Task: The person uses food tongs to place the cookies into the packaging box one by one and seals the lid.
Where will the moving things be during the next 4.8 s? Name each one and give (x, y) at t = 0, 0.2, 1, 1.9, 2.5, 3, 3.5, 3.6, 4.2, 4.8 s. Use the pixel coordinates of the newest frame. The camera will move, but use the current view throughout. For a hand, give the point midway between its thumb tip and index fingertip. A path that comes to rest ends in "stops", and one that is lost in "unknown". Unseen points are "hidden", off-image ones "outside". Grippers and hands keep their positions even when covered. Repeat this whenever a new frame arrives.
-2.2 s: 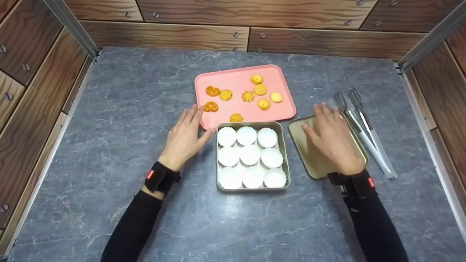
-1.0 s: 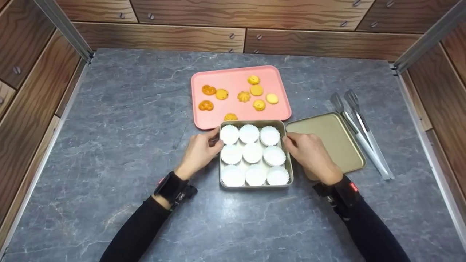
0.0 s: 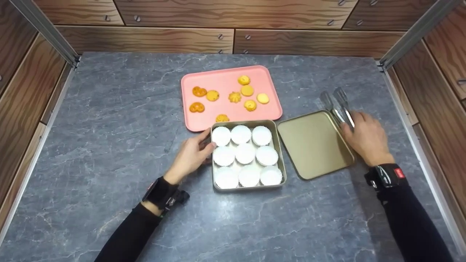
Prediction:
metal food tongs: (349, 125) (352, 127) (359, 120) (299, 116) (288, 115) (288, 116) (288, 117) (288, 117) (296, 114) (279, 133)
yellow swirl cookie: (250, 106) (250, 106) (250, 106) (250, 106) (250, 106) (250, 106) (252, 104) (253, 104) (259, 94) (234, 117)
right hand: (351, 123) (352, 127) (358, 122) (303, 120) (290, 120) (289, 122) (289, 123) (290, 123) (296, 118) (282, 137)

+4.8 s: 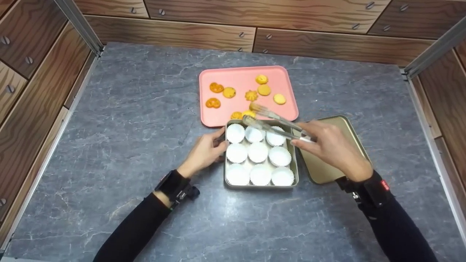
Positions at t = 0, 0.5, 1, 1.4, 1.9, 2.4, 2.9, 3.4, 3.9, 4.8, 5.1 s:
metal food tongs: (295, 134) (280, 139) (278, 139) (284, 135) (309, 118) (316, 118) (314, 119) (313, 119) (314, 119) (318, 127) (312, 133)
yellow swirl cookie: (250, 115) (235, 131) stops
pale yellow round cookie: (280, 99) (280, 99) (280, 99) (280, 99) (280, 99) (280, 99) (280, 99) (281, 99) (283, 98) (282, 104) (270, 111)
right hand: (297, 138) (283, 145) (281, 144) (286, 138) (309, 122) (316, 125) (315, 124) (313, 124) (313, 123) (320, 131) (315, 139)

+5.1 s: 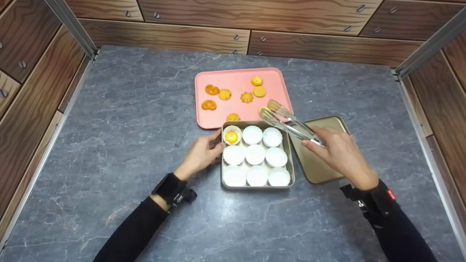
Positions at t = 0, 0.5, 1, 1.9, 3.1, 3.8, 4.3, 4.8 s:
metal food tongs: (307, 134) (299, 143) (295, 147) (295, 148) (285, 107) (282, 109) (283, 111) (288, 109)
pale yellow round cookie: (265, 112) (256, 125) (252, 133) (252, 136) stops
right hand: (310, 139) (304, 149) (299, 154) (296, 150) (286, 116) (284, 118) (284, 118) (288, 114)

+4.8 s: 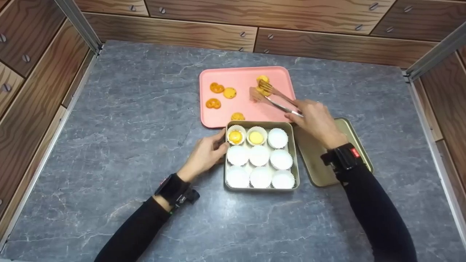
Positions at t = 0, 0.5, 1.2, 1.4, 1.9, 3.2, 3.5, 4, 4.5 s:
metal food tongs: (294, 109) (302, 113) (317, 134) (322, 141) (330, 149) (325, 153) (323, 149) (322, 124) (308, 108)
golden flower-shaped cookie: (259, 92) (265, 94) (275, 112) (278, 118) (282, 129) (275, 138) stops
right hand: (294, 114) (302, 119) (319, 139) (323, 144) (329, 153) (322, 156) (321, 152) (321, 127) (312, 113)

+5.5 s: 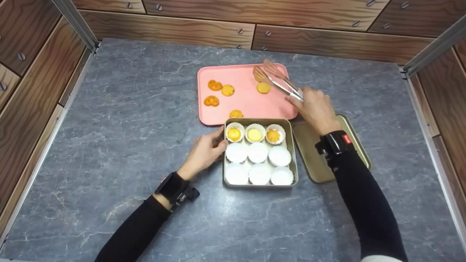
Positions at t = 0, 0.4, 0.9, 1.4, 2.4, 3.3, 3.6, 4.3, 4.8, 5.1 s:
metal food tongs: (296, 93) (294, 94) (294, 94) (300, 93) (296, 95) (312, 113) (311, 123) (297, 146) (289, 154) (289, 154)
yellow swirl cookie: (261, 76) (264, 76) (264, 76) (262, 80) (267, 79) (276, 88) (270, 98) (248, 133) (239, 149) (238, 151)
right hand: (299, 104) (298, 105) (297, 104) (302, 103) (300, 106) (315, 122) (314, 130) (304, 156) (295, 160) (294, 160)

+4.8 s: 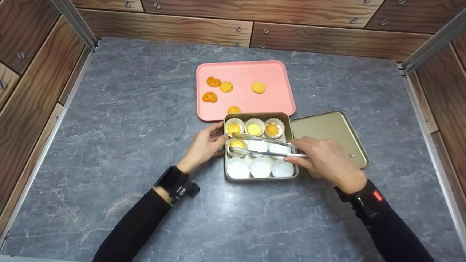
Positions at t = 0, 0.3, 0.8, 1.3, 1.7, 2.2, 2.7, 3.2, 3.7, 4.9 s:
metal food tongs: (287, 150) (287, 150) (287, 149) (302, 129) (305, 117) (306, 110) (299, 106) (296, 107) (296, 106) (305, 112)
right hand: (292, 156) (292, 156) (293, 155) (307, 135) (309, 124) (309, 119) (303, 116) (299, 117) (299, 117) (309, 124)

